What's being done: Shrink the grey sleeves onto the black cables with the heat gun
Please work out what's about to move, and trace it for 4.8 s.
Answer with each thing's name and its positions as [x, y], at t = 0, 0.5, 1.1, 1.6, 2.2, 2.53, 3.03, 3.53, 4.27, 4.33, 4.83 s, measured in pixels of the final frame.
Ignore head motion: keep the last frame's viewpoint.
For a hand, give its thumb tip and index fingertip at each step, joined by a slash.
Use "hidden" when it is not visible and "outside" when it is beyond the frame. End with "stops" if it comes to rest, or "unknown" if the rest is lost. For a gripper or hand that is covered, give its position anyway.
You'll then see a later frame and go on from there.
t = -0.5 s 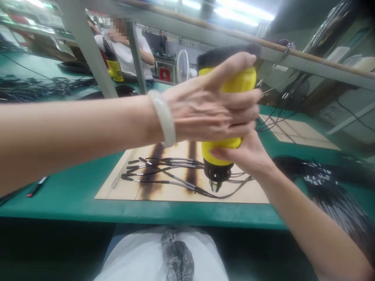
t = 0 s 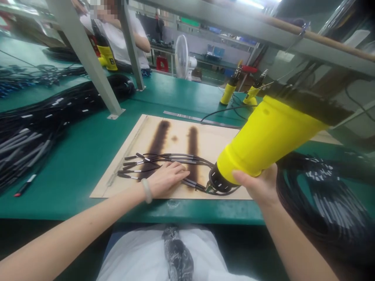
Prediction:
yellow heat gun: [272, 137] [268, 143] [267, 147] [267, 148] [268, 154] [270, 155] [271, 157] [277, 158] [276, 160] [274, 161] [270, 161]
left hand: [180, 181]/[189, 178] [183, 181]/[184, 181] [182, 182]/[184, 183] [182, 182]/[184, 183] [180, 182]/[181, 181] [178, 180]/[178, 181] [178, 181]/[177, 181] [173, 181]/[178, 175] stops
right hand: [229, 170]/[238, 152] [226, 172]/[240, 155] [224, 174]/[238, 159] [224, 177]/[238, 167] [224, 181]/[237, 171] [225, 182]/[238, 170] [224, 189]/[234, 171] [227, 192]/[238, 170] [220, 198]/[225, 180] [220, 199]/[223, 183] [219, 198]/[226, 183]

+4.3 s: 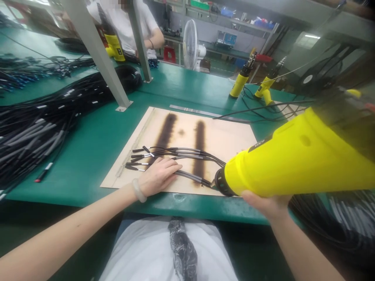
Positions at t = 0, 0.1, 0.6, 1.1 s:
right hand: [227, 195]/[233, 176] [227, 196]/[231, 180] [227, 195]/[234, 180] [226, 198]/[225, 179]

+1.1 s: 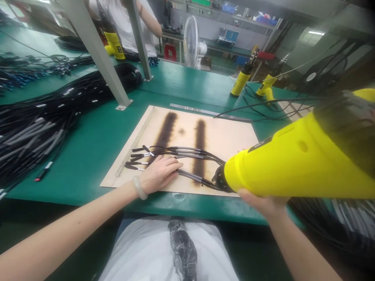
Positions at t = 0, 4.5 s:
yellow heat gun: [296, 160] [60, 122]
left hand: [178, 173]/[183, 168] [94, 148]/[71, 142]
right hand: [227, 198]/[227, 179] [222, 167]/[214, 165]

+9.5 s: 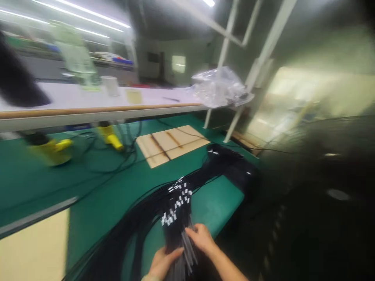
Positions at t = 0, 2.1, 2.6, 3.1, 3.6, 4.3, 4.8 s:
large bundle of black cables with white labels: [176, 215] [130, 226] [130, 226] [130, 226] [130, 226] [132, 226] [158, 206]
clear plastic film strip: hidden hidden hidden hidden [64, 165] outside [162, 280]
right hand: [186, 231]/[190, 238] [107, 125]/[125, 118] [119, 99]/[131, 92] [123, 111]/[130, 108] [80, 161]/[84, 163] outside [168, 262]/[167, 280]

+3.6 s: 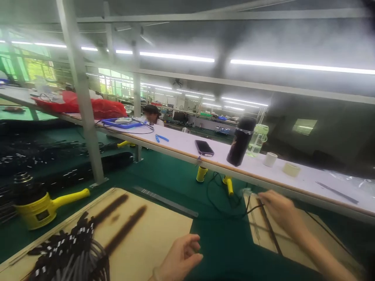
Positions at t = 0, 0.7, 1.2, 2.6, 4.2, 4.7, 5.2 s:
large bundle of black cables with white labels: [70, 254] outside outside outside outside outside outside
clear plastic film strip: [248, 195] outside outside outside [252, 279] outside outside
left hand: [202, 257]/[199, 239] outside/[220, 280] outside/[248, 268] outside/[246, 269] unknown
right hand: [261, 201]/[257, 201] outside outside outside [251, 273]/[242, 276] outside outside

